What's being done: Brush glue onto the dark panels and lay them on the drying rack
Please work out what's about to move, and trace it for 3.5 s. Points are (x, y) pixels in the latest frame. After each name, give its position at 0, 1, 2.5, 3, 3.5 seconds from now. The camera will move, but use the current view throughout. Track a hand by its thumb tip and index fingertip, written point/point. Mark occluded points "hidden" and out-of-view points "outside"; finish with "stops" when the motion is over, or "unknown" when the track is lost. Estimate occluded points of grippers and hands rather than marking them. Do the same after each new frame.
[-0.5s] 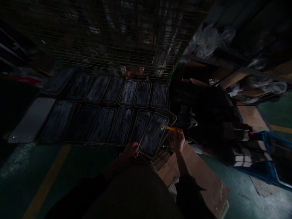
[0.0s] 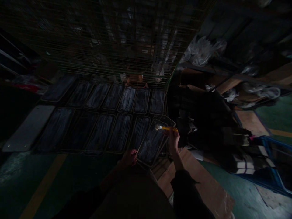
dark rectangular panel: (152, 142) (154, 142) (96, 87) (82, 92) (80, 92)
orange-handled glue brush: (166, 128) (164, 153) hidden hidden (170, 174)
left hand: (137, 156)/(137, 156) (141, 156)/(138, 156) (62, 86)/(70, 80) (62, 98)/(59, 97) (89, 112)/(86, 111)
right hand: (172, 128)/(169, 128) (168, 153)/(167, 152) unknown

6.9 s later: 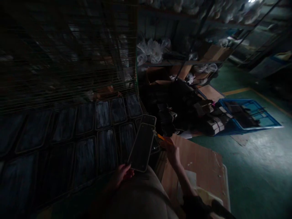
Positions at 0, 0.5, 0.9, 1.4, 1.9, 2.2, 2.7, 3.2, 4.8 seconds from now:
orange-handled glue brush: (161, 137) (154, 133) (144, 164) (151, 131) (144, 137) (141, 139) (140, 163) (140, 166) (149, 124)
left hand: (133, 164)/(131, 167) (131, 163)/(131, 167) (131, 163)/(131, 167) (130, 163)/(131, 167) (129, 163)/(130, 167) (129, 163)/(129, 167) (130, 164)/(130, 168) (130, 163)/(129, 168) (127, 163)/(125, 162)
right hand: (166, 141)/(164, 138) (154, 137)/(151, 135) (149, 169)/(145, 166) (153, 134)/(151, 131) (146, 138)/(143, 137) (142, 142)/(140, 141) (147, 162)/(143, 160) (146, 170)/(141, 169) (150, 124)/(149, 124)

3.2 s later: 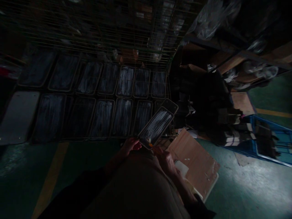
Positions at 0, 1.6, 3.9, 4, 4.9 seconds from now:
dark rectangular panel: (156, 127) (154, 127) (76, 119) stops
dark rectangular panel: (169, 108) (169, 108) (169, 108) (169, 108) (159, 119)
orange-handled glue brush: (151, 146) (173, 112) (178, 125) (179, 121) (179, 113)
left hand: (141, 139)/(139, 142) (140, 138)/(137, 135) unknown
right hand: (157, 152)/(152, 148) (175, 112)/(173, 111) (178, 129)/(178, 125) (180, 126)/(179, 121) (180, 119)/(177, 115)

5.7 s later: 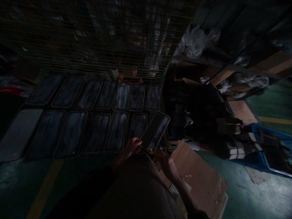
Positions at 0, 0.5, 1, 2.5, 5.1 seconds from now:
dark rectangular panel: (155, 131) (154, 133) (155, 131) (155, 133) (90, 91)
orange-handled glue brush: (152, 151) (169, 119) (151, 146) (163, 125) hidden
left hand: (143, 141)/(139, 142) (143, 142)/(140, 143) (141, 142)/(140, 143) (140, 143)/(139, 144) (77, 100)/(77, 103)
right hand: (158, 155)/(154, 153) (170, 121)/(167, 118) (156, 149)/(150, 147) (165, 126)/(163, 127) unknown

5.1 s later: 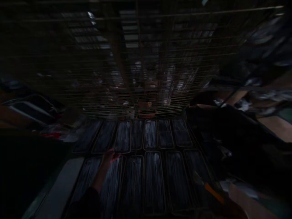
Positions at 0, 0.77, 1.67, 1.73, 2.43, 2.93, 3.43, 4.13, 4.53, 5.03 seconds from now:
left hand: (114, 149)/(112, 150) outside outside outside outside outside outside outside outside outside

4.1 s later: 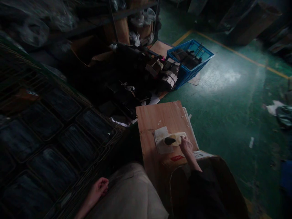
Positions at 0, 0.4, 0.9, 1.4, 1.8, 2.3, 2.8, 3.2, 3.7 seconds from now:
glue pot with black spout: (175, 141) (173, 141) (171, 141) (167, 144) (167, 150) (177, 149) (187, 147) (195, 146) (203, 147)
glue-stained pale sheet: (162, 139) (162, 139) (162, 139) (162, 139) (153, 145) (154, 139) (152, 132) (147, 125) (152, 124)
left hand: (111, 180)/(108, 183) (108, 181)/(105, 186) (108, 180)/(106, 184) (128, 164)/(126, 162) (145, 151)/(144, 150) (146, 143)/(146, 141) (144, 137)/(144, 135) (141, 131)/(141, 130) (147, 129)/(146, 128)
right hand: (180, 146)/(179, 139) (181, 145)/(172, 136) (177, 146)/(172, 138) (170, 153)/(165, 142) (168, 158)/(163, 144) (177, 152)/(173, 139) (188, 151)/(188, 142) (192, 149)/(195, 140) (199, 147)/(204, 139)

